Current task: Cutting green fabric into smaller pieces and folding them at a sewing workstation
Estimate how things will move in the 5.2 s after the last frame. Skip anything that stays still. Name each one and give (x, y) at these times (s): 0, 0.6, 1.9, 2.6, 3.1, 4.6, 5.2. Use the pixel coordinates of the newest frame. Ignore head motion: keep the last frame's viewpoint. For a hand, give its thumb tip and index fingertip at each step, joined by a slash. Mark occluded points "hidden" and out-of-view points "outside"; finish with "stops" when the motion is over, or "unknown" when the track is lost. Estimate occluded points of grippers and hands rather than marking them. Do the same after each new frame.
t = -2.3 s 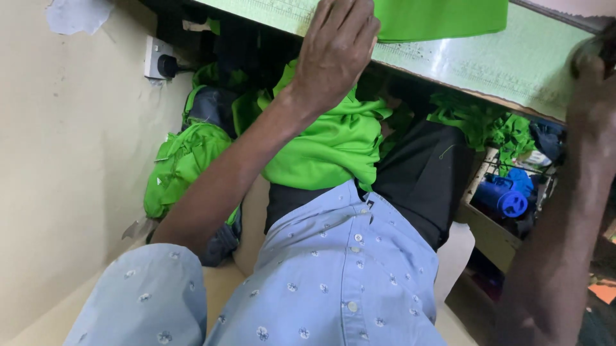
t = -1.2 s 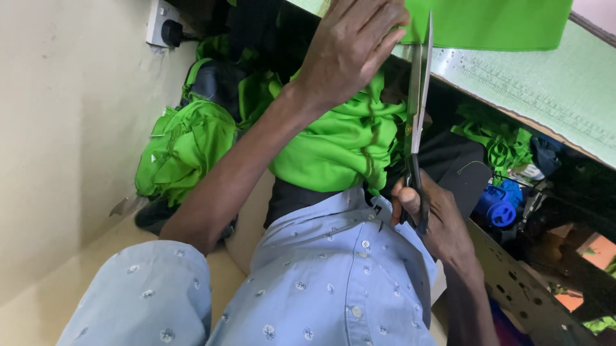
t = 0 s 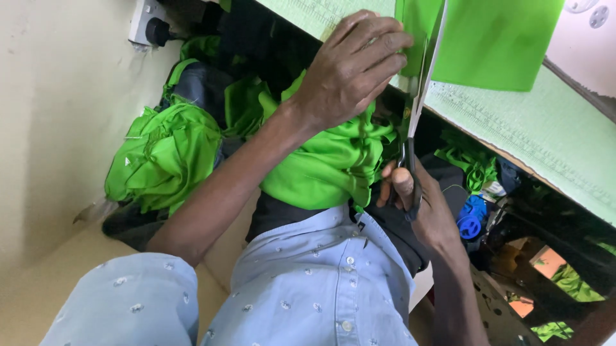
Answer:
black-handled tailor scissors: (412, 123) (415, 95) (452, 200) (421, 214) (427, 157) (427, 107) (423, 104)
folded green fabric piece: (478, 40) (479, 22) (459, 6) (418, 5) (418, 29) (410, 23) (405, 26)
left hand: (397, 63)/(406, 58) (397, 65)/(406, 57) (442, 40)/outside (429, 23)/outside (422, 28)/outside outside (424, 16)/outside
right hand: (399, 171)/(381, 177) (406, 149)/(388, 167) (416, 217)/(398, 226) (411, 247)/(380, 263) (405, 212)/(383, 220) (399, 165)/(391, 182) (389, 161)/(385, 177)

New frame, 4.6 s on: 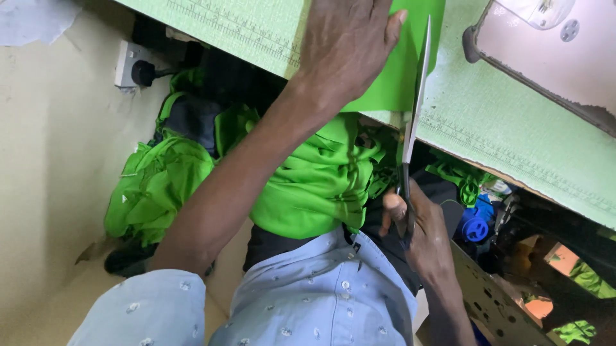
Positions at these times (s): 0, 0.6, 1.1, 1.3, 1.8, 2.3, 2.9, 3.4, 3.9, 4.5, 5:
black-handled tailor scissors: (408, 146) (404, 142) (405, 146) (408, 127) (415, 135) (412, 191) (453, 130) (453, 139) (604, 134) (613, 115) (613, 115)
folded green fabric piece: (390, 53) (384, 59) (378, 69) (378, 72) (374, 73) (366, 65) (389, 80) (383, 80) (380, 9) outside outside
left hand: (404, 16)/outside (402, 48)/outside (399, 61)/outside (400, 60)/outside (398, 59)/outside (398, 15)/outside (423, 40)/outside (419, 33)/outside outside (362, 70)/(366, 59) outside
right hand: (390, 196)/(385, 209) (380, 192)/(379, 205) (386, 199)/(373, 214) (383, 176)/(377, 191) (387, 180)/(379, 201) (390, 243)/(380, 246) (431, 198)/(479, 197) (433, 203)/(470, 208) (560, 179)/(569, 186) (390, 106)/(418, 73) unknown

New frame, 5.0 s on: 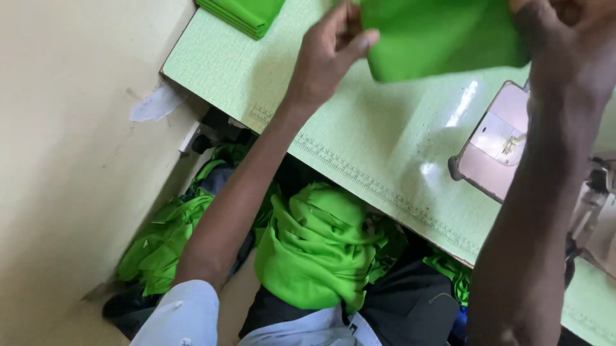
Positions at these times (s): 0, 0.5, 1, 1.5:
folded green fabric piece: (445, 34) outside (415, 1) (415, 1)
left hand: (374, 37)/(368, 20) outside outside (394, 39)/outside

